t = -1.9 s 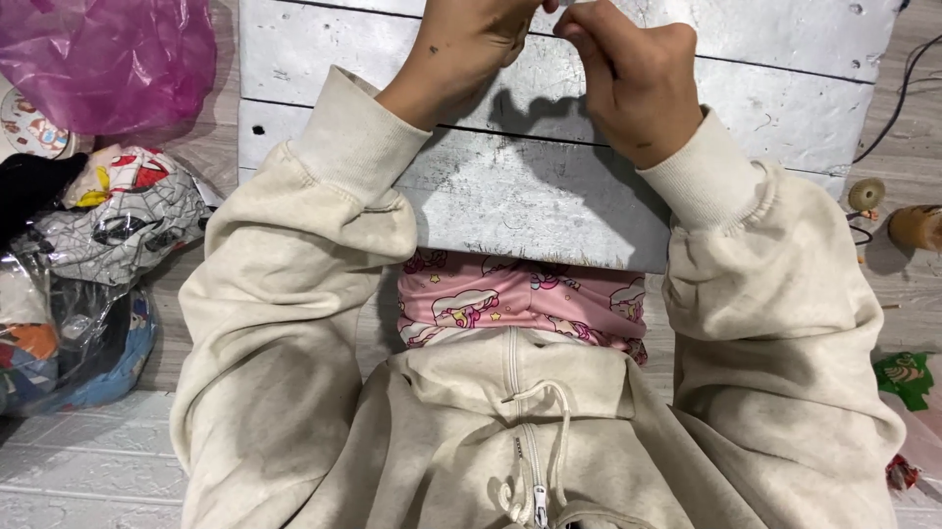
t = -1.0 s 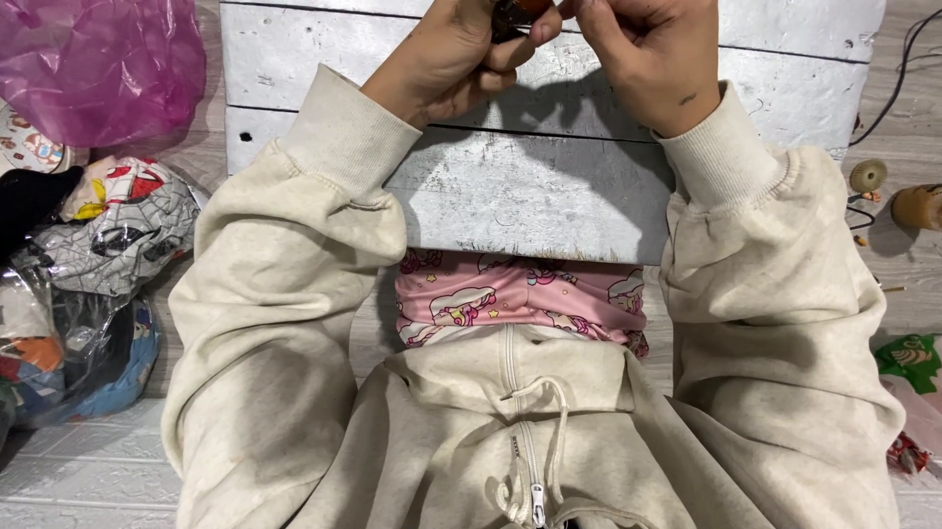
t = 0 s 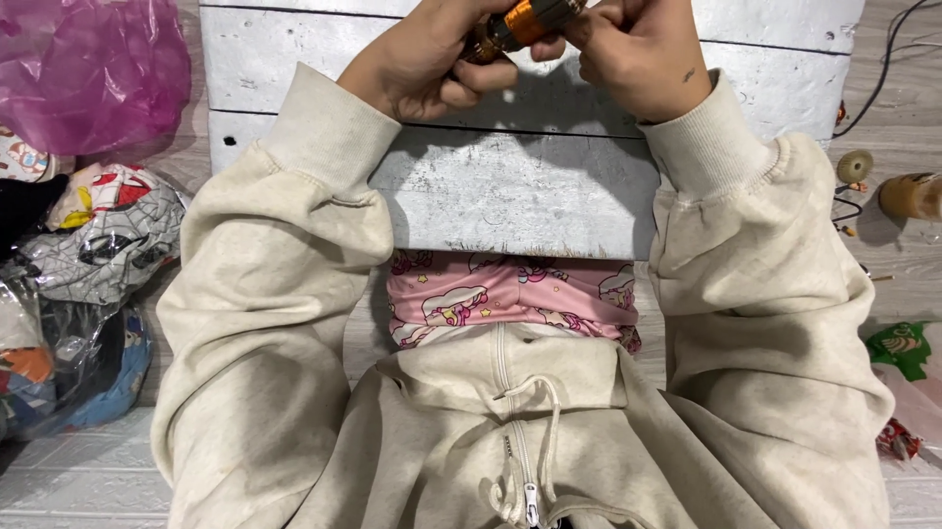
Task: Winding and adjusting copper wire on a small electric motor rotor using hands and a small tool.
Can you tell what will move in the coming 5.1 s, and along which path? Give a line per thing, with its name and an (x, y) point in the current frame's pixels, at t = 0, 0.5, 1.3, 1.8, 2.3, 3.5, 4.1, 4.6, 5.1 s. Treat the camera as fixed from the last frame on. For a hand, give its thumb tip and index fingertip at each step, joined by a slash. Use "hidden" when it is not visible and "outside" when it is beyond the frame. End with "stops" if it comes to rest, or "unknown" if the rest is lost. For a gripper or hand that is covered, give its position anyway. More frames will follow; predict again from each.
copper-wound motor rotor: (530, 21) (525, 4) outside outside outside outside outside outside outside
left hand: outside/(550, 40) outside unknown
right hand: (568, 15)/(613, 53) outside/(599, 15) outside outside outside outside outside outside outside

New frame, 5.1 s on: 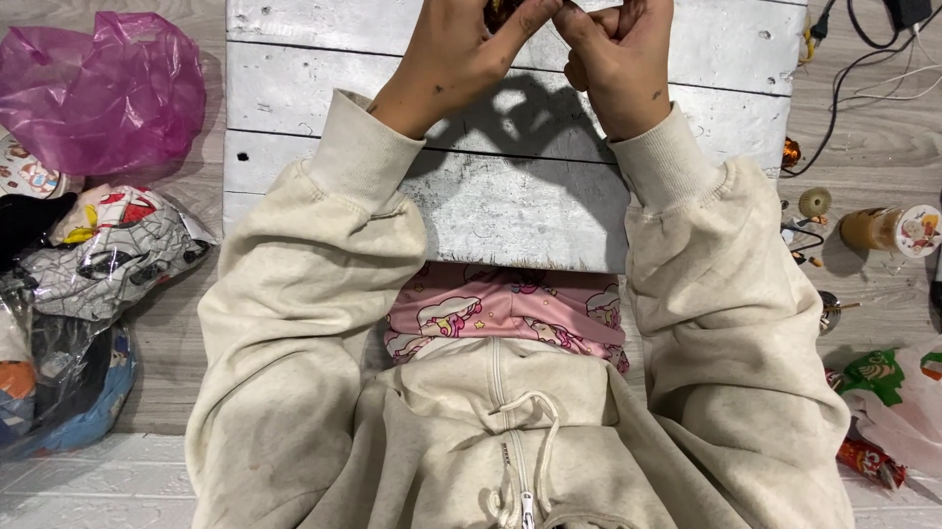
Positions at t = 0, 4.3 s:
left hand: (549, 2)/(508, 21) outside
right hand: (562, 6)/outside (560, 10)/(582, 1)

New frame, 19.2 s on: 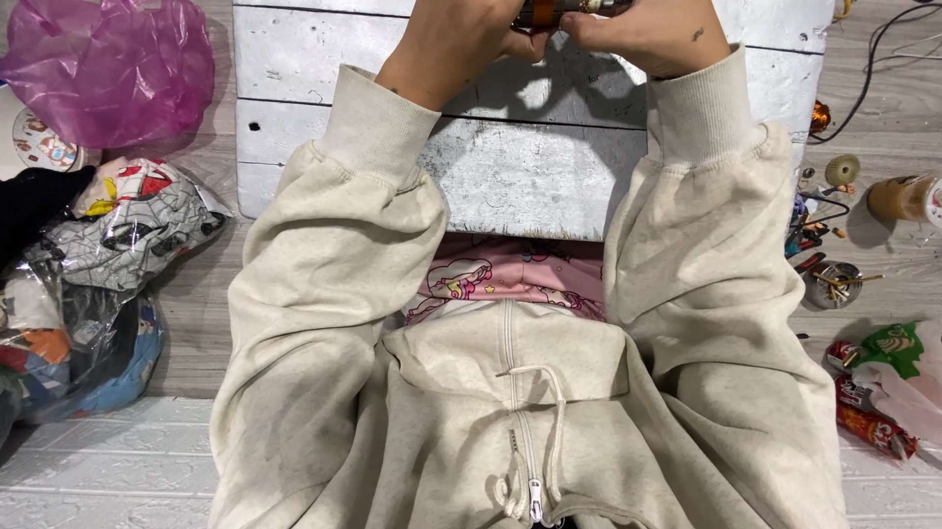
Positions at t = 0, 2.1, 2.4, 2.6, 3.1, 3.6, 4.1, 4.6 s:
copper-wound motor rotor: hidden hidden (554, 16) (544, 6) outside outside outside outside

